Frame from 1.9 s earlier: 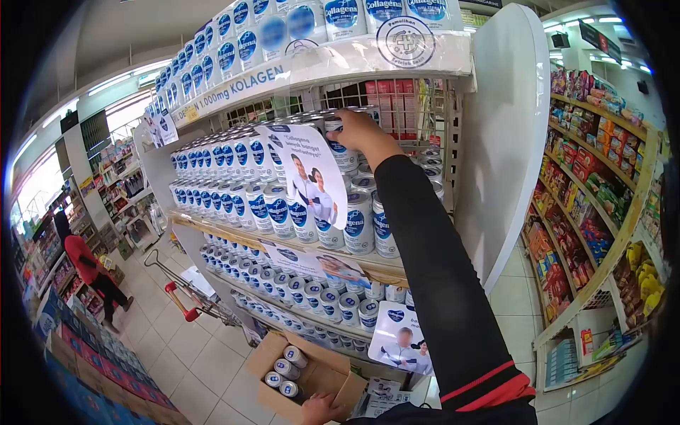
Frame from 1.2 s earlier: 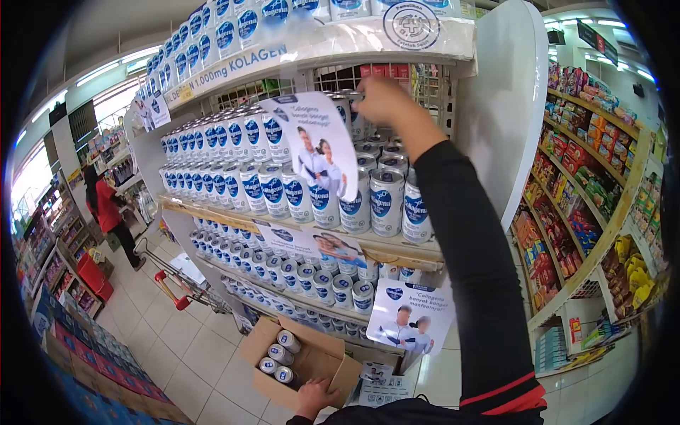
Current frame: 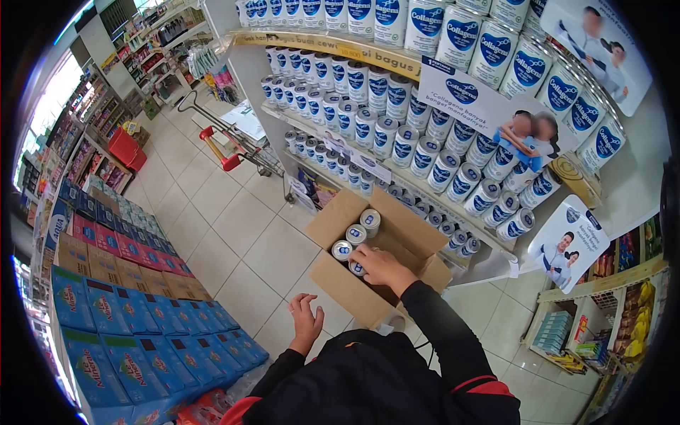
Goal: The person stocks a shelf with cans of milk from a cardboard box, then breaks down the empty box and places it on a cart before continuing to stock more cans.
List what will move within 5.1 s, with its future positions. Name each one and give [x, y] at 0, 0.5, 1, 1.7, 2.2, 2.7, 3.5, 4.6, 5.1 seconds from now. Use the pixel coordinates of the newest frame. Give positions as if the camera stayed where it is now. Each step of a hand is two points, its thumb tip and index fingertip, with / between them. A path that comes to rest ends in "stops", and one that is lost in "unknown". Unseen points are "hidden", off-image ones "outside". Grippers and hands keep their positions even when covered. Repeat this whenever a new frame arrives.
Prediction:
white and blue milk can: [358, 267] [367, 266] [417, 272] hidden hidden hidden hidden hidden hidden
white and blue milk can: [370, 221] [370, 221] [370, 221] [370, 221] [370, 221] [370, 221] [370, 221] [375, 228] [391, 244]
left hand: [319, 309]/[314, 297] [316, 302]/[312, 291] [404, 292]/[398, 262] [385, 307]/[380, 287] stops
right hand: [365, 273]/[354, 259] [368, 276]/[366, 255] [432, 276]/[443, 246] unknown

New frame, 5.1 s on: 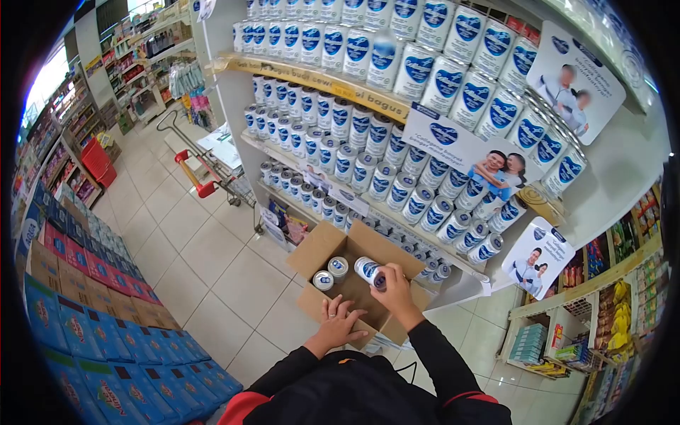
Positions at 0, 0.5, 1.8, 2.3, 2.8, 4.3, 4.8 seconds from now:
cardboard Collagena box: [356, 283] [397, 286] hidden hidden hidden [359, 286] [359, 286]
white and blue milk can: [371, 272] [429, 305] hidden hidden hidden hidden hidden
left hand: [367, 334]/[365, 314] [398, 298]/[411, 280] unknown
right hand: [374, 288]/[381, 269] [458, 326]/[471, 311] unknown

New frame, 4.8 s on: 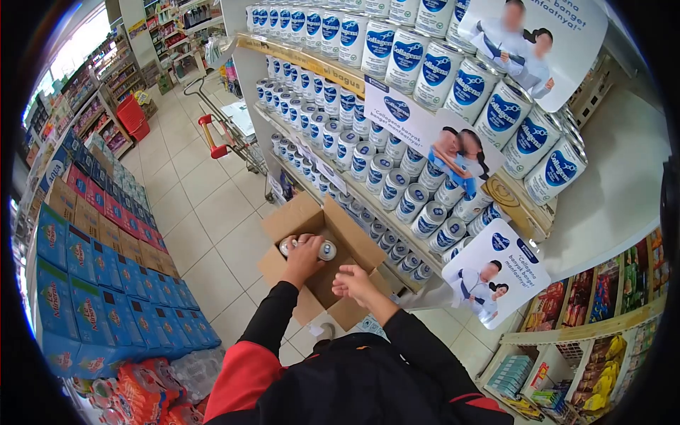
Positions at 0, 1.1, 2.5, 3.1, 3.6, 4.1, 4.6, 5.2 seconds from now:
cardboard Collagena box: [324, 260] [326, 263] hidden hidden [318, 245] [330, 258] [327, 263] [329, 255]
white and blue milk can: [318, 249] [336, 247] hidden hidden hidden hidden hidden hidden
left hand: [321, 261]/[320, 239] [302, 273]/[276, 256] unknown
right hand: [336, 274]/[340, 269] [348, 270]/[360, 249] unknown

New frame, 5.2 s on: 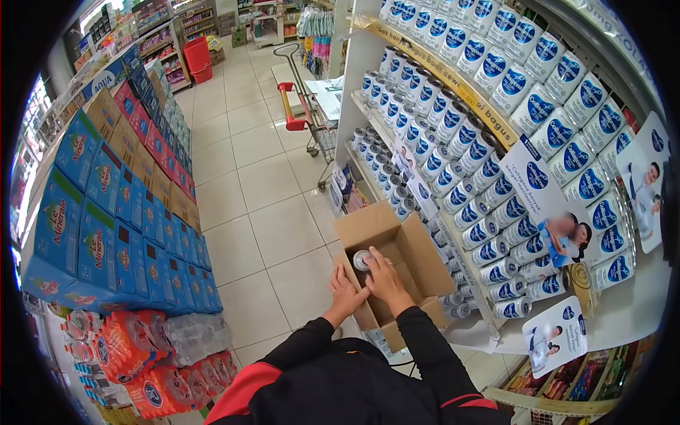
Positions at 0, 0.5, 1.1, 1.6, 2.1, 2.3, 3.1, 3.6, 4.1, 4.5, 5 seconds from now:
cardboard Collagena box: [393, 272] [396, 272] [399, 275] [392, 266] [390, 254] [379, 250] [396, 261] [378, 259] [362, 231] [395, 267] [379, 293]
white and blue milk can: [363, 260] [376, 265] [637, 324] [651, 184] [631, 161] [626, 157] [625, 160] hidden hidden hidden hidden
left hand: [367, 289]/[339, 266] [373, 289]/[345, 263] [369, 282]/[348, 265] [370, 273]/[337, 263] [373, 275]/[333, 262] [353, 274]/[332, 261] [377, 275]/[345, 264] [349, 267]/[334, 261] [343, 252]/[361, 273] [349, 252]/[350, 280] [333, 276]/[326, 274]
right hand: [368, 276]/[368, 258] [376, 270]/[391, 256] unknown

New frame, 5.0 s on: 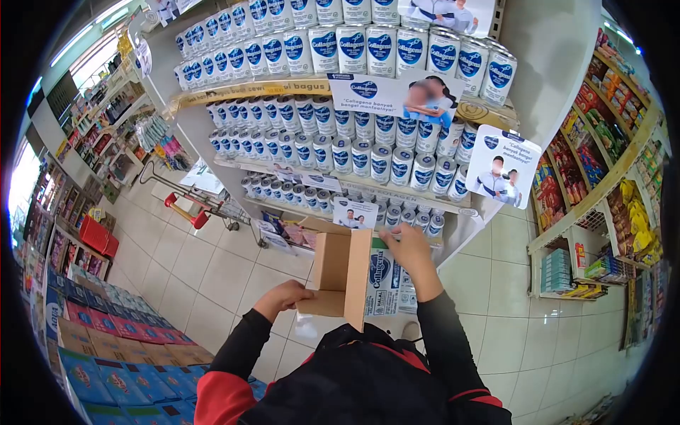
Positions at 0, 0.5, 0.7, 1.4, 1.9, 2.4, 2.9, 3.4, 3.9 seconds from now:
cardboard Collagena box: [351, 274] [351, 246] [345, 243] [342, 239] [335, 236] [327, 243] [330, 237] [337, 233] [337, 236]
strip of clear packing tape: hidden hidden hidden hidden hidden hidden [350, 248] [374, 264] [375, 273]
left hand: [313, 295]/[309, 298] [277, 246]/[274, 244] [324, 271]/[319, 251] [358, 278]/[361, 256] [356, 283]/[341, 246] [352, 291]/[332, 257] [355, 281]/[331, 244] [358, 277]/[347, 242] [362, 273]/[348, 247]
right hand: [383, 234]/[396, 233] [378, 222]/[395, 226] [368, 221]/[385, 222] [371, 239]/[383, 225] [365, 254]/[374, 247] [351, 257]/[363, 251] [353, 252]/[356, 251] [392, 256]/[388, 257] [382, 265]/[381, 268]

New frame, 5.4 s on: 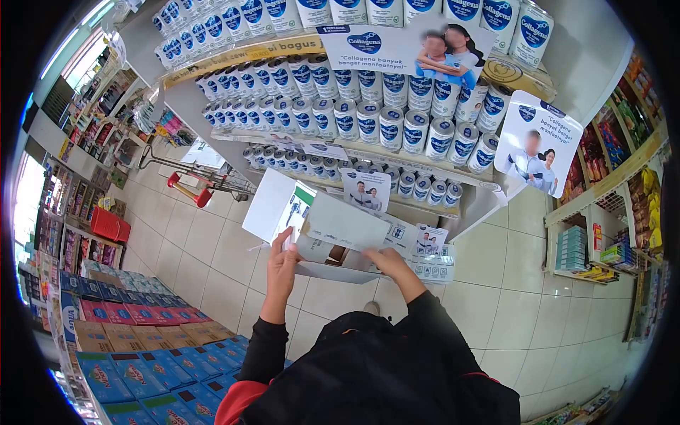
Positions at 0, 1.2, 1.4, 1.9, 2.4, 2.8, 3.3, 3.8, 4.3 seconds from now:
cardboard Collagena box: [319, 228] [266, 269] [274, 274] [251, 282] [170, 277] [149, 255] [143, 114] [196, 131] [210, 139]
left hand: [295, 248]/[301, 245] [274, 284]/[231, 269] [270, 306]/[230, 281] [237, 336]/[229, 316] [158, 322]/[154, 312] [117, 277]/[115, 271] [106, 220]/[102, 222] [126, 253]/[125, 257] [138, 254]/[137, 256]
right hand: [362, 253]/[369, 258] [316, 297]/[322, 260] [321, 290]/[329, 258] [284, 261]/[278, 253] [198, 239]/[192, 234] [187, 225]/[187, 215] [162, 121]/[167, 112] [212, 134]/[218, 130] [227, 137]/[232, 139]

